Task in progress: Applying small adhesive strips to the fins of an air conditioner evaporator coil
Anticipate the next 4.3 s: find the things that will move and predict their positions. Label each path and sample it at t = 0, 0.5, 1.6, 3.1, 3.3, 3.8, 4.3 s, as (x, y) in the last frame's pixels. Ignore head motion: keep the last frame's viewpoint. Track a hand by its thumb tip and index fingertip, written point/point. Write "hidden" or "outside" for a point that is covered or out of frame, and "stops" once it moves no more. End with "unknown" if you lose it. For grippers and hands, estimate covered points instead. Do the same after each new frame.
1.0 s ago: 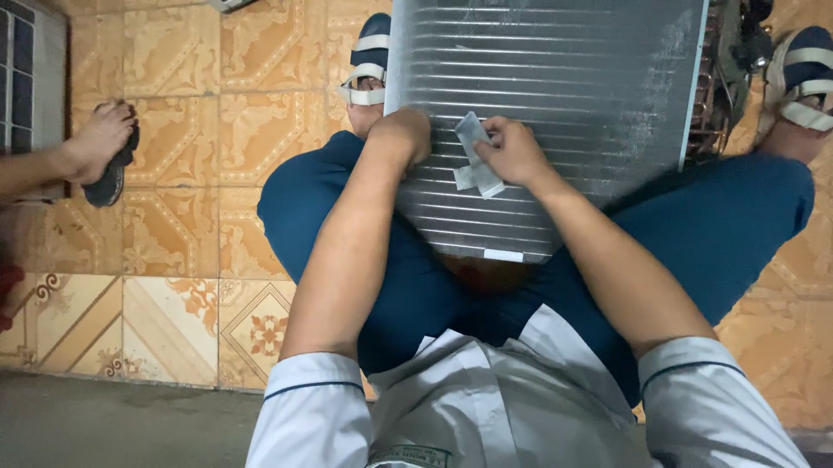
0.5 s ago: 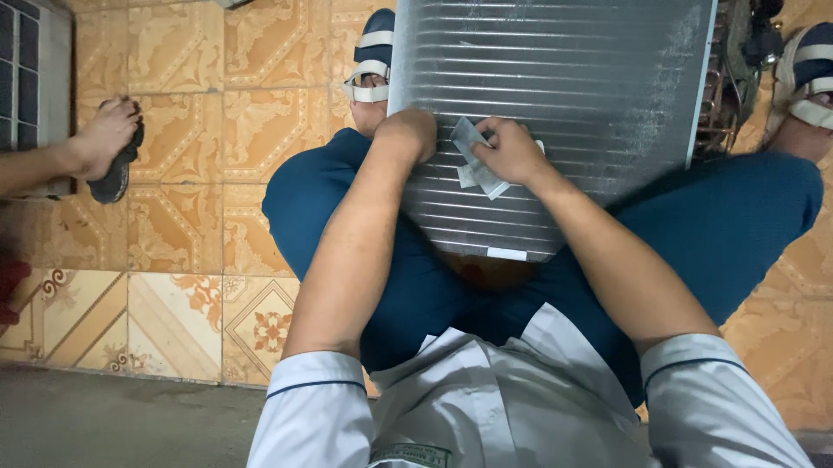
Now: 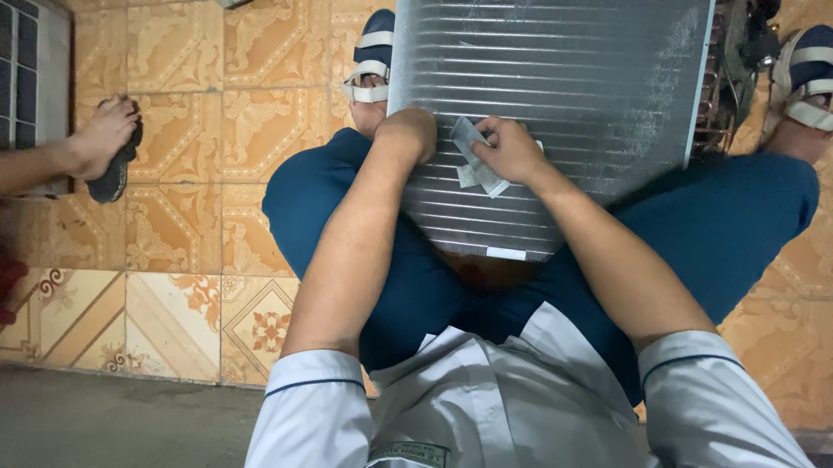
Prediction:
pale adhesive strips on backing paper: (479, 157) (480, 157) (481, 157) (489, 153) (489, 151) stops
left hand: (416, 150)/(418, 147) (416, 152)/(417, 145) (419, 148)/(421, 144) (420, 144)/(419, 143) (420, 142)/(420, 139) (427, 130)/(430, 134) (428, 129)/(430, 136)
right hand: (473, 148)/(475, 133) (472, 148)/(474, 136) (472, 148)/(475, 133) (482, 145)/(484, 130) (481, 147)/(484, 132) (484, 142)/(485, 126) (486, 142)/(489, 121)

